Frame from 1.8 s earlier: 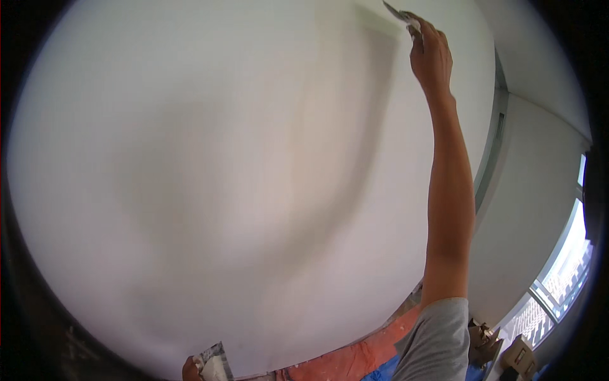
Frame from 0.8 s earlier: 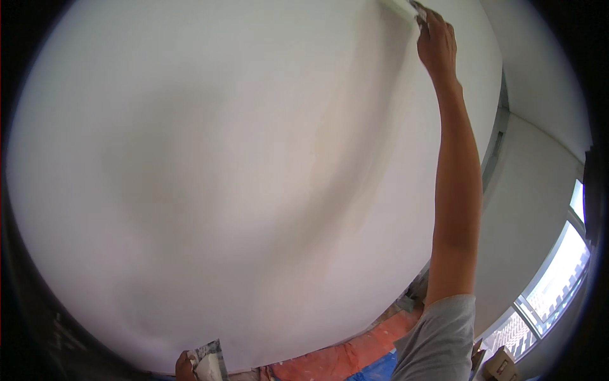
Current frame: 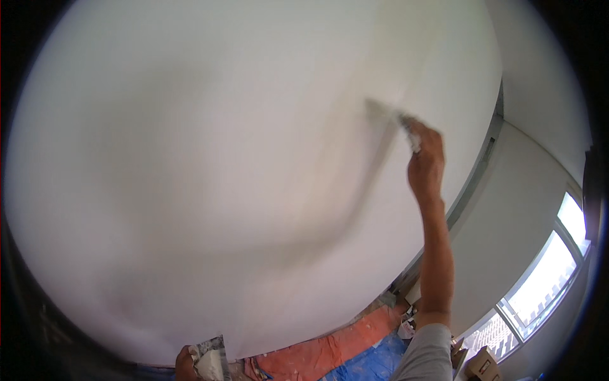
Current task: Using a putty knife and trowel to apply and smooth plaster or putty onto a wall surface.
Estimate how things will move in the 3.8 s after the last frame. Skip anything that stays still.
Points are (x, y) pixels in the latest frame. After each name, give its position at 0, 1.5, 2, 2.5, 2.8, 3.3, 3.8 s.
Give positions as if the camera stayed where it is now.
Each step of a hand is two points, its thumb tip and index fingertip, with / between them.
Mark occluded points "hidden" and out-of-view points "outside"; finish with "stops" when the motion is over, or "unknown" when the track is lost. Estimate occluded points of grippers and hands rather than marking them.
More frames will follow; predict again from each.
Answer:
metal putty knife: (403, 122) (411, 19) (359, 121) (299, 293) (282, 329) (295, 323) (248, 334)
wide scraper loaded with putty: (209, 360) (221, 336) (217, 346) (238, 328) (247, 325) (233, 329) (227, 330)
left hand: (197, 357)/(205, 353) (204, 333)/(214, 334) (210, 340)/(216, 336) (216, 322)/(221, 317) (226, 324)/(232, 319) (220, 336)/(220, 318) (219, 316)/(224, 316)
right hand: (420, 143)/(409, 119) (416, 13)/outside (365, 154)/(357, 124) (302, 303)/(305, 290) (284, 343)/(282, 330) (294, 338)/(288, 328) (267, 340)/(248, 340)

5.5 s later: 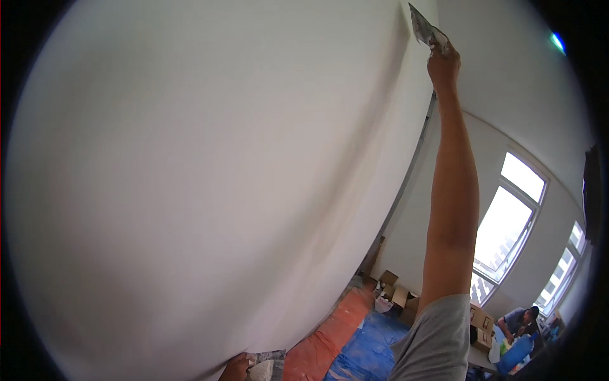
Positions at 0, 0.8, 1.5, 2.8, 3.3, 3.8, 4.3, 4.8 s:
metal putty knife: (425, 30) (429, 32) (418, 35) (396, 85) (336, 248) (331, 328) (327, 347) (302, 349)
wide scraper loaded with putty: (265, 368) (267, 369) (270, 365) (268, 363) (266, 363) (281, 356) (288, 355) (278, 357)
left hand: (250, 371)/(255, 362) (251, 365)/(258, 357) (252, 359)/(258, 351) (259, 372)/(259, 357) (254, 355)/(263, 350) (263, 353)/(270, 345) (268, 353)/(274, 345) (267, 349)/(271, 347)
right hand: (434, 41)/(434, 31) (434, 45)/(431, 41) (432, 40)/(428, 30) (397, 104)/(399, 83) (348, 266)/(343, 252) (345, 335)/(340, 324) (340, 353)/(327, 348) (323, 355)/(309, 358)

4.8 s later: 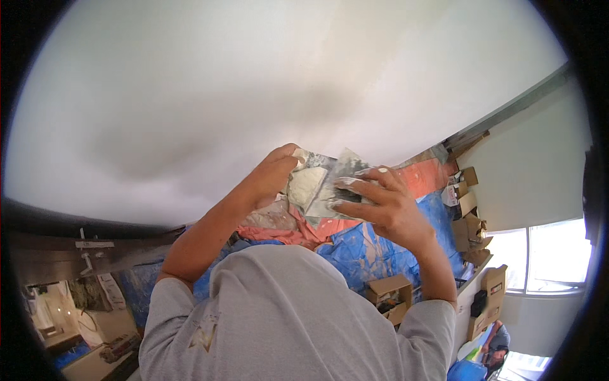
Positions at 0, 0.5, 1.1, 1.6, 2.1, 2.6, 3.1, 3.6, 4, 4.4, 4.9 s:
metal putty knife: (341, 186) (367, 195) hidden hidden hidden hidden hidden hidden hidden hidden hidden
wide scraper loaded with putty: (308, 181) (299, 161) (288, 171) (295, 172) (289, 177) (289, 172) (292, 178) (291, 175) (293, 174) (293, 169) (291, 165)
left hand: (299, 162)/(307, 162) (277, 142)/(288, 140) (265, 165)/(281, 156) (268, 167)/(289, 158) (274, 162)/(290, 166) (270, 170)/(286, 160) (284, 157)/(295, 162) (283, 152)/(290, 158) (284, 152)/(296, 159) (287, 144)/(297, 153) (284, 145)/(292, 152)
right hand: (363, 213)/(341, 205) (382, 212)/(370, 201) unknown

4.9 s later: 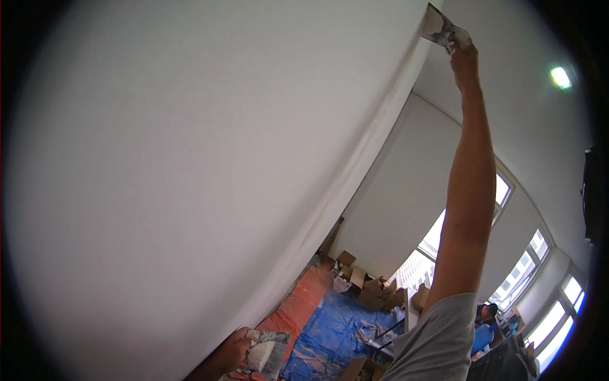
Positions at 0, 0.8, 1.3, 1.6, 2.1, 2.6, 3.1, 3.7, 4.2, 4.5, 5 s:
metal putty knife: (441, 29) (389, 176) (436, 34) (383, 129) (432, 79) (431, 48) (390, 122) (429, 106) (432, 54) (387, 114) (304, 257)
right hand: (450, 35)/(450, 32) (392, 177)/(389, 158) (447, 54)/(446, 49) (400, 163)/(387, 132) (439, 95)/(436, 85) (440, 59)/(440, 51) (386, 138)/(393, 120) (431, 124)/(431, 116) (433, 53)/(434, 39) (392, 143)/(396, 114) (312, 278)/(311, 259)

